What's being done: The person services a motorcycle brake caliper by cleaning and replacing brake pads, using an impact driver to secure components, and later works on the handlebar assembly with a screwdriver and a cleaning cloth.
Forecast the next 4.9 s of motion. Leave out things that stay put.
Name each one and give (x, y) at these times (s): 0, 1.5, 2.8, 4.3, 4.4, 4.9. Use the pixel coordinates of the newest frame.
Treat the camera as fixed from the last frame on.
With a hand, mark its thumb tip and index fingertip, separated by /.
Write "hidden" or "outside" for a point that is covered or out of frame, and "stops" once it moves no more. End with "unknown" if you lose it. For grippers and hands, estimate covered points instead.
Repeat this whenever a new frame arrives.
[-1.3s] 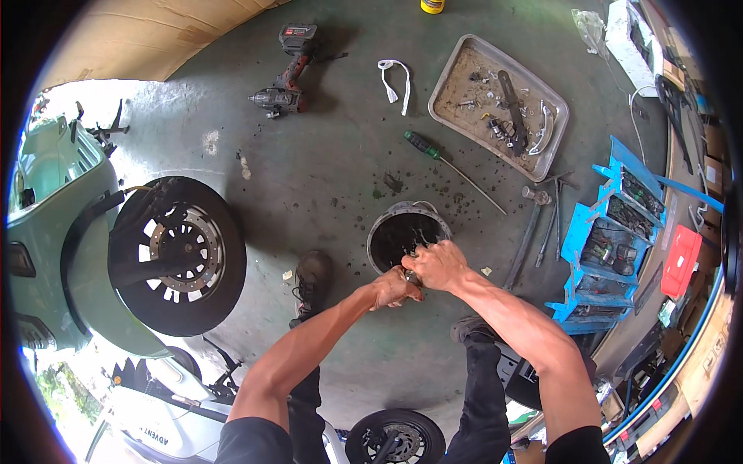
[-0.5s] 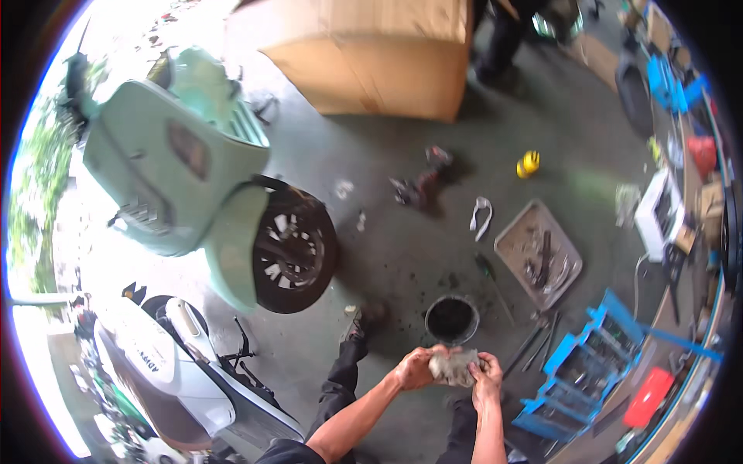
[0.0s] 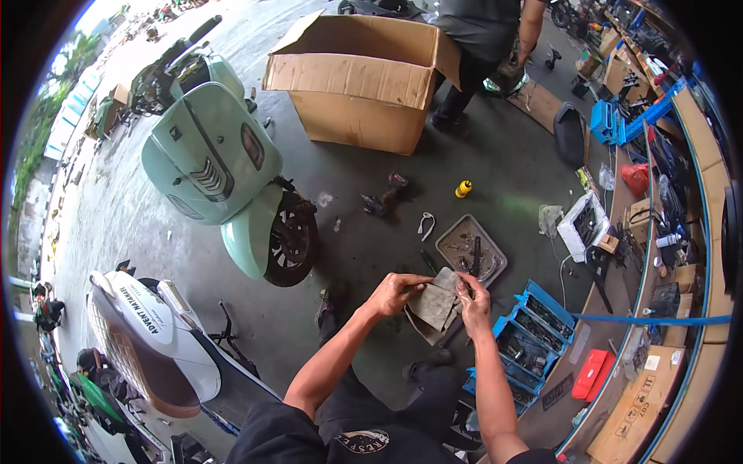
grey-brown cleaning cloth: (434, 304) (185, 148) (195, 145) (181, 110) stops
left hand: (422, 288)/(430, 278) (172, 142)/(173, 140) (183, 147)/(193, 143) (180, 111)/(173, 107) (181, 110)/(172, 105) (159, 114)/(164, 115)
right hand: (459, 283)/(456, 278) (214, 90)/(217, 93) (200, 129)/(197, 123) (191, 97)/(185, 99) (194, 93)/(186, 95) (199, 98)/(200, 94)

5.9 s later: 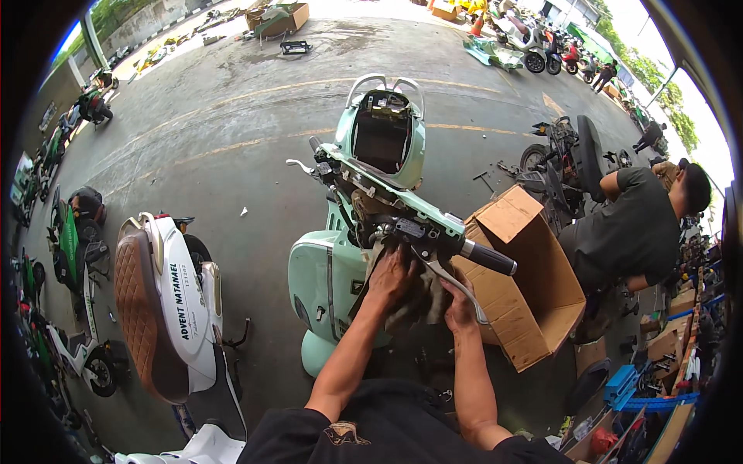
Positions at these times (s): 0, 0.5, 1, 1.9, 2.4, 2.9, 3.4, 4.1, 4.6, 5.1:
grey-brown cleaning cloth: (421, 290) (426, 296) (403, 287) (370, 311) (405, 266) hidden hidden (410, 283) (414, 302) (422, 288)
left hand: (412, 263)/(404, 246) (408, 257)/(404, 239) (395, 260)/(387, 239) (314, 265)/(312, 249) (318, 263)/(320, 243) (326, 263)/(335, 247) (377, 266)/(377, 258) (395, 266)/(394, 242) (390, 254)/(387, 246) (404, 248)/(396, 247)
right hand: (440, 282)/(440, 266) (464, 272)/(468, 267) (420, 301)/(430, 292) (411, 302)/(416, 299) (369, 271)/(373, 254) (375, 257)/(374, 247) (392, 252)/(390, 243) (429, 271)/(428, 273) (425, 288)/(431, 284) (427, 291)/(429, 280)

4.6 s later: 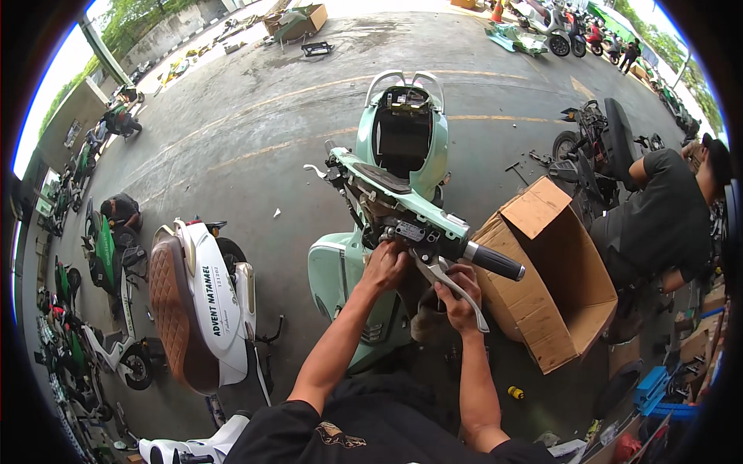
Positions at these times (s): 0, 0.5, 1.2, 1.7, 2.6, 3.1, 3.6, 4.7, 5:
grey-brown cleaning cloth: (425, 304) (432, 290) (436, 292) (434, 287) (427, 289) (422, 281) (430, 281) (433, 275) (423, 284)
left hand: (403, 255)/(401, 247) (418, 248)/(410, 248) (413, 248)/(411, 240) (415, 273)/(414, 257) (416, 261)/(413, 245) (414, 261)/(412, 246) (433, 269)/(432, 240) (420, 267)/(421, 247) (414, 270)/(414, 236)
right hand: (434, 290)/(442, 285) (434, 294)/(439, 282) (463, 261)/(482, 255) (463, 259)/(474, 255) (443, 268)/(440, 266) (446, 253)/(451, 256) (440, 286)/(460, 269) (386, 285)/(387, 281) (411, 329)/(408, 315)

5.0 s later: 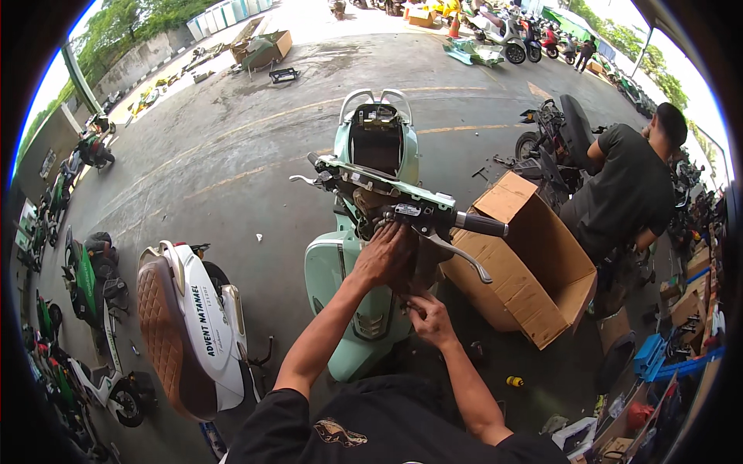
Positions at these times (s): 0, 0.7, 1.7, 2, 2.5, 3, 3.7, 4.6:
grey-brown cleaning cloth: (418, 264) (402, 256) stops
black brake fluid reservoir cap: (407, 210) (413, 210) (404, 203) (404, 203) (407, 201) (402, 198) (401, 198) (412, 296)
left hand: (408, 254)/(404, 223) (403, 221)/(411, 206) (393, 209)/(397, 199) (394, 210)/(397, 199) (397, 206)/(401, 197) (388, 201)/(391, 192) (390, 199)/(392, 192) (403, 287)/(414, 292)
right hand: (413, 309)/(407, 297) (416, 217)/(412, 206) (420, 217)/(425, 218) (419, 213)/(421, 214) (419, 214)/(418, 206) (416, 209)/(417, 202) (418, 211)/(419, 203) (425, 294)/(424, 289)

